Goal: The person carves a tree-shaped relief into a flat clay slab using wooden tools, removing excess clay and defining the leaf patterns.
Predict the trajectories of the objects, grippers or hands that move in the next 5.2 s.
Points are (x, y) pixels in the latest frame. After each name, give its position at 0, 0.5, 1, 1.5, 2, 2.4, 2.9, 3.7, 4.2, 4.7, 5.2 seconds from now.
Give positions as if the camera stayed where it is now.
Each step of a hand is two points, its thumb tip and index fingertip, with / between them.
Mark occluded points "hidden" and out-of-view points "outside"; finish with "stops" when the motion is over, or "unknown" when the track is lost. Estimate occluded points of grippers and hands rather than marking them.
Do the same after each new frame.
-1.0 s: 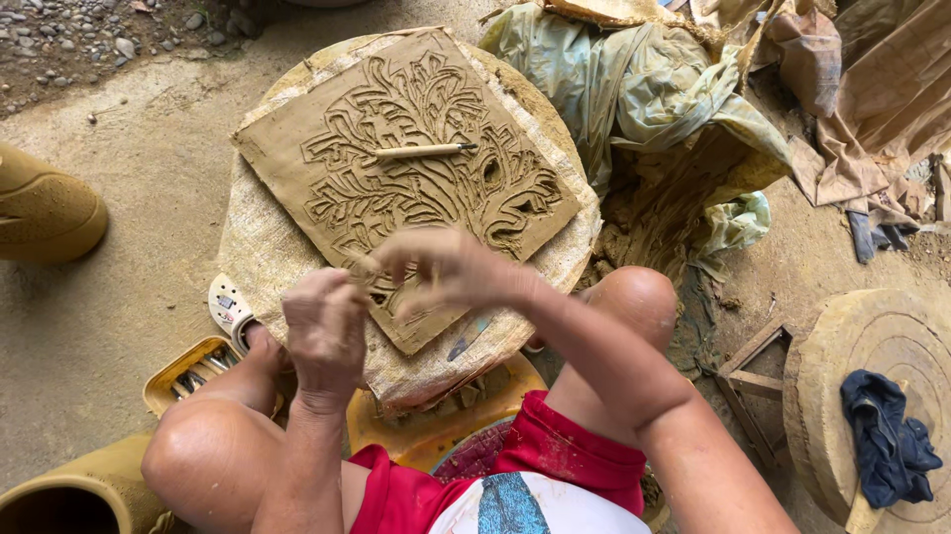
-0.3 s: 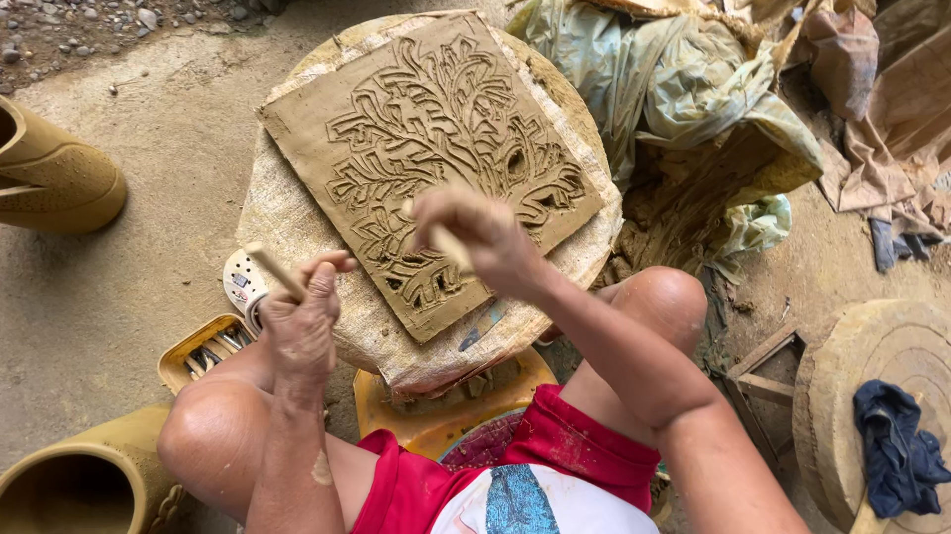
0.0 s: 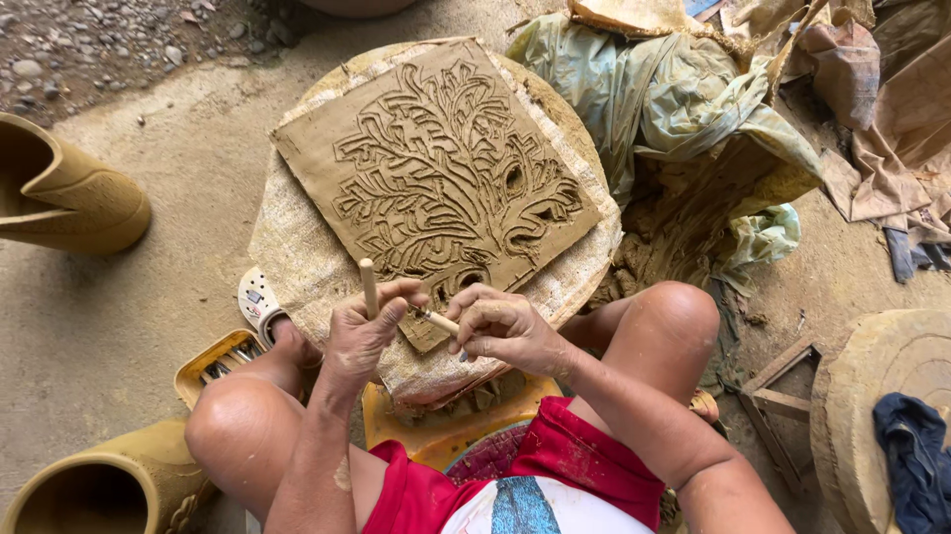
wooden carving tool with metal tip: (443, 322) (459, 316) (525, 272) (507, 274) (504, 270) (503, 268) (496, 269) (492, 270) (491, 252) (457, 282) (449, 301)
thick wooden stick tool: (370, 291) (403, 306) (327, 274) (333, 274) (334, 274) (336, 273) (337, 272) (338, 268) (337, 265) (375, 296) (420, 315)
left hand: (403, 303)/(414, 286) (423, 306)/(417, 311) (326, 299)/(308, 270) (333, 311)/(310, 267) (339, 311)/(310, 267) (335, 309)/(309, 264) (335, 311)/(310, 261) (331, 302)/(312, 257) (318, 304)/(311, 256) (396, 281)/(388, 267) (422, 295)/(417, 281)
right hand: (460, 347)/(455, 341) (474, 329)/(463, 313) (538, 285)/(533, 270) (517, 291)/(510, 274) (513, 286)/(500, 264) (514, 281)/(510, 269) (505, 279)/(501, 271) (502, 279)/(498, 270) (501, 267)/(496, 265) (469, 295)/(469, 287) (465, 315)/(464, 303)

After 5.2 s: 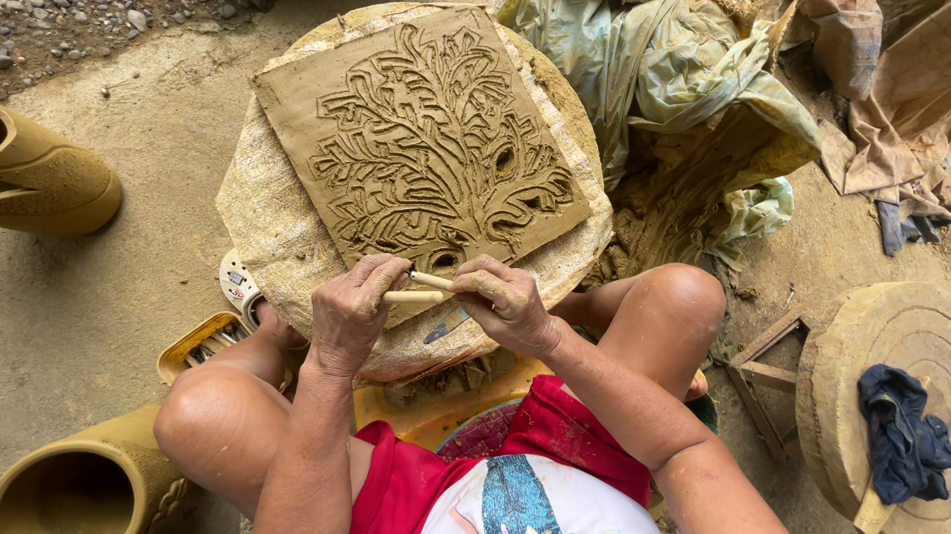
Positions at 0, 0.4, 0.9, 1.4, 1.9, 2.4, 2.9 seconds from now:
wooden carving tool with metal tip: (435, 282) (459, 273) (488, 250) (482, 247) (487, 232) (440, 300) (504, 259)
thick wooden stick tool: (407, 297) (364, 283) (380, 328) (309, 281) (298, 270) (390, 306) (365, 338)
left hand: (409, 276)/(403, 261) (372, 269)/(370, 264) (389, 348)/(397, 345) (312, 299)/(297, 296) (310, 274)/(296, 275) (404, 301)/(408, 289) (383, 361)/(387, 358)
right hand: (454, 296)/(452, 283) (474, 284)/(472, 276) (501, 260)/(497, 248) (493, 255)/(491, 244) (502, 249)/(495, 241) (459, 315)/(457, 301) (519, 267)/(517, 258)

